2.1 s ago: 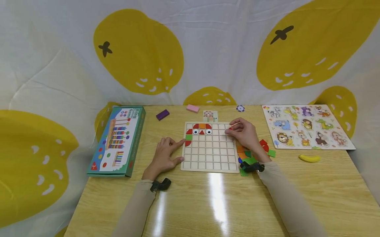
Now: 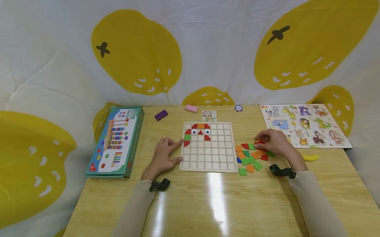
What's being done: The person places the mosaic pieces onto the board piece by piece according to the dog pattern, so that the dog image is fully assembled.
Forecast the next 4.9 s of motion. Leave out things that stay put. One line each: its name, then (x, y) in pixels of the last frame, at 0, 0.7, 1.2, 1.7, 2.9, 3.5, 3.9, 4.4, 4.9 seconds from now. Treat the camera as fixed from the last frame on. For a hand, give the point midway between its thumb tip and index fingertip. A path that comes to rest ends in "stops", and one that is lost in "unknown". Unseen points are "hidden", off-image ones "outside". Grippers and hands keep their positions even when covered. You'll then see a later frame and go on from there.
red quarter-circle tile: (261, 142) (243, 132) (210, 141) (207, 143) stops
red quarter-circle tile: hidden hidden hidden hidden (258, 144) (222, 126) (197, 133) (194, 137) (194, 138)
right hand: (256, 143) (243, 132) (212, 141) (208, 144) (260, 143) (222, 125) (197, 134) (193, 139) (215, 134)

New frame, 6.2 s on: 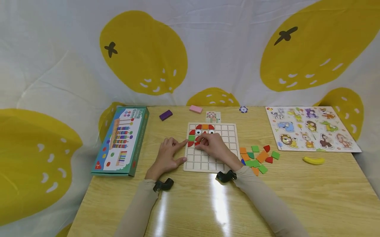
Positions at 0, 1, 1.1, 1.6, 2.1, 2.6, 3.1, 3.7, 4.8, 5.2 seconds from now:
orange square tile: (243, 151) (243, 151) (243, 151) (246, 146) (209, 140) (205, 144) stops
green square tile: (255, 149) hidden hidden hidden hidden hidden hidden (251, 143) (205, 152) (205, 151)
right hand: (196, 145) (240, 143) (248, 145) (245, 145) (209, 143) (205, 146) (245, 144) (251, 141) (205, 153) (215, 150)

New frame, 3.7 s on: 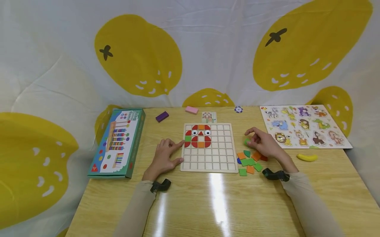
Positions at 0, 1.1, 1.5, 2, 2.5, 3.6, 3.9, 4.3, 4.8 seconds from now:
green square tile: (246, 142) (201, 151) stops
green square tile: (245, 162) (245, 162) (245, 162) (245, 162) (245, 161) (202, 157) stops
right hand: (246, 140) (201, 153) (211, 149) (205, 152) (245, 161) (202, 160) (202, 160) (201, 160) (248, 162)

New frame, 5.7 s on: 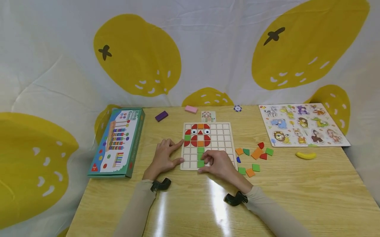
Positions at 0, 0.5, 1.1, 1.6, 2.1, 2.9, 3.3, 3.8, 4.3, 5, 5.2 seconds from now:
orange square tile: (255, 155) (255, 155) (255, 156) (219, 148) (208, 151) stops
orange square tile: (239, 151) (239, 151) (239, 151) (239, 151) (239, 151) (239, 150) (239, 150) (210, 156) stops
right hand: (200, 168) (203, 166) (255, 157) (219, 149) (207, 152) (227, 148) (237, 151) (210, 158) (209, 159) (258, 152) (255, 149)

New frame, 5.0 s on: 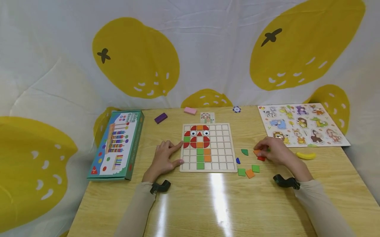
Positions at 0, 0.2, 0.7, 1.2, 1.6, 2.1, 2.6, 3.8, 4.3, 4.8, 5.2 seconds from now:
orange square tile: (258, 153) (255, 150) (216, 150) stops
orange square tile: (250, 174) (250, 174) (250, 174) (250, 174) (250, 174) (250, 173) (220, 153) (214, 158) stops
teal quarter-circle tile: (245, 152) (245, 152) (245, 152) (245, 152) (245, 152) (245, 152) hidden (243, 151) (241, 143) (224, 150) (221, 151)
right hand: (257, 153) (254, 150) (215, 152) (214, 153) (225, 152) (250, 174) (221, 156) (244, 152) (242, 146) (226, 151) (222, 153)

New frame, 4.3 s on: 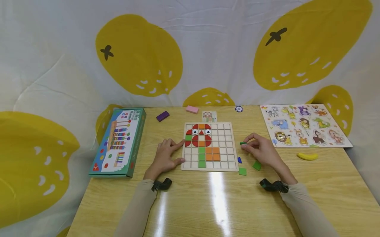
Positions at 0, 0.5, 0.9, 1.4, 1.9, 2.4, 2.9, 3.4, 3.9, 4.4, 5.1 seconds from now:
teal quarter-circle tile: (243, 143) (226, 149) (223, 151) stops
green square tile: (243, 171) (243, 171) (243, 171) (243, 171) (244, 170) (227, 155) (223, 157) stops
green square tile: (257, 166) hidden hidden hidden hidden hidden hidden (257, 165) (255, 166) (229, 162) (224, 164)
right hand: (244, 145) (228, 151) (224, 152) (237, 152) (244, 171) (227, 158) (225, 159) (259, 164) (252, 169) (230, 163) (226, 166)

